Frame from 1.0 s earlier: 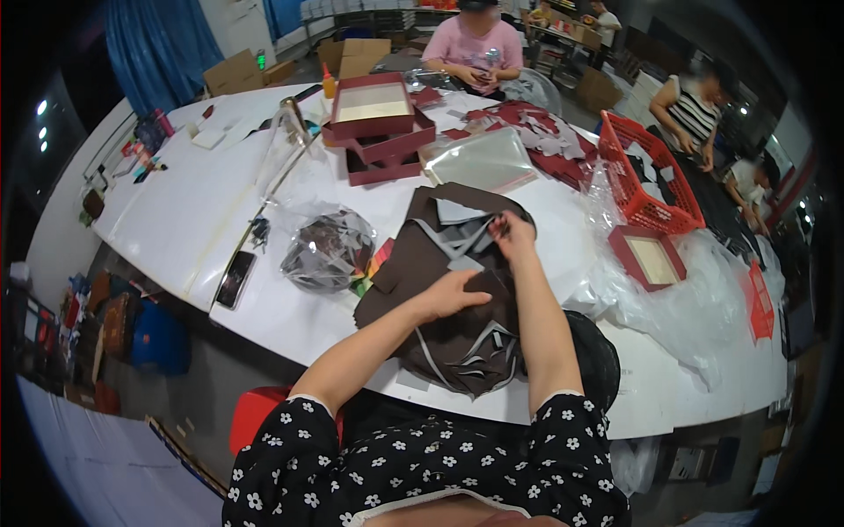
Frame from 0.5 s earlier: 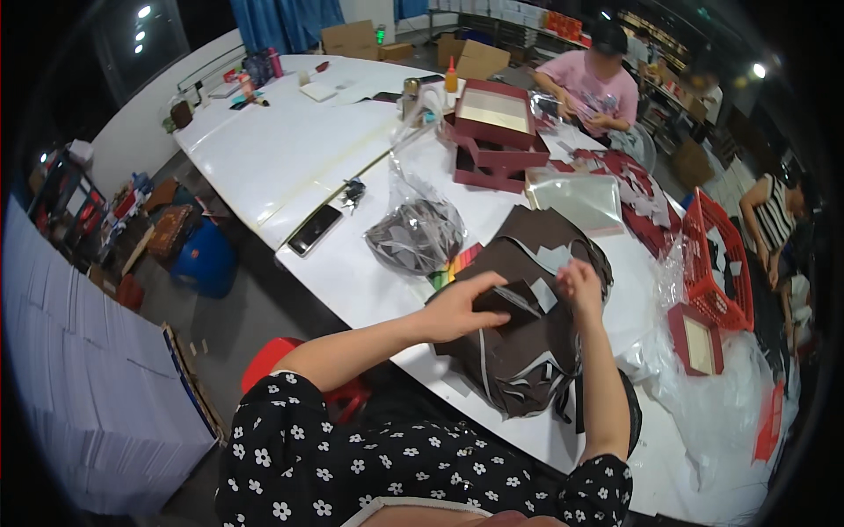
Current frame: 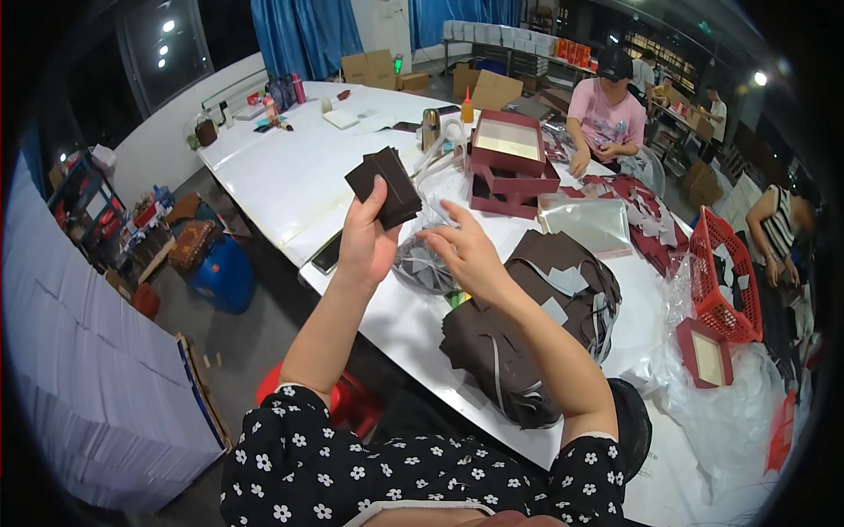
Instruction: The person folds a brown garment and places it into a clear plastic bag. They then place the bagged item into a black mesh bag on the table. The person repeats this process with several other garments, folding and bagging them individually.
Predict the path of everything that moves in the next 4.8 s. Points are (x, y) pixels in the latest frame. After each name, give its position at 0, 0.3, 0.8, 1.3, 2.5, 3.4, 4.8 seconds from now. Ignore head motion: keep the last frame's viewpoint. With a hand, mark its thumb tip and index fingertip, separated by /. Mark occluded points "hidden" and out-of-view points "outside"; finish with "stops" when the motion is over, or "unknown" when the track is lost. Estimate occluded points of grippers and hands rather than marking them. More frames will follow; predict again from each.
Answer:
small stack of brown fabric rectangles: (385, 187) (431, 200) (486, 211) (449, 209) (451, 232) stops
clear plastic bag of fabric pieces: (427, 250) (446, 249) (447, 245) (435, 249) stops
left hand: (369, 179)/(391, 172) (424, 185)/(447, 185) (492, 215)/(485, 204) (462, 210)/(446, 188) (456, 358)/(439, 344) (496, 338)/(509, 322) (511, 344)/(527, 333)
right hand: (441, 242)/(437, 226) (483, 239)/(493, 219) (486, 274)/(499, 247) (465, 306)/(477, 266) (532, 363)/(528, 365) (495, 353)/(499, 361) (488, 373)/(503, 367)

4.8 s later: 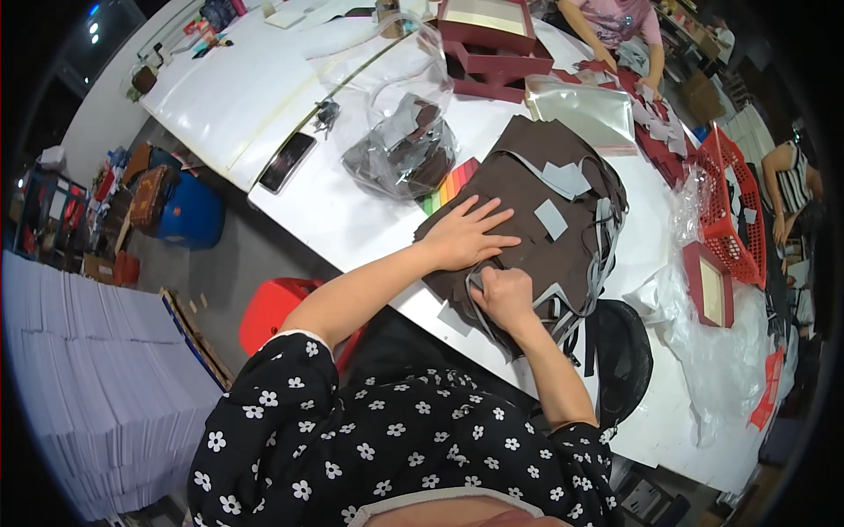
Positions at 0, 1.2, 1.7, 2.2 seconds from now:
small stack of brown fabric rectangles: (493, 271) (495, 285) (530, 284) (570, 281)
left hand: (497, 255)/(517, 242) (490, 254)/(510, 230) (490, 248)/(512, 228) (496, 244)/(504, 215)
right hand: (472, 291)/(489, 285) (470, 285)/(491, 275) (455, 321)/(468, 321) (564, 287)/(580, 274)

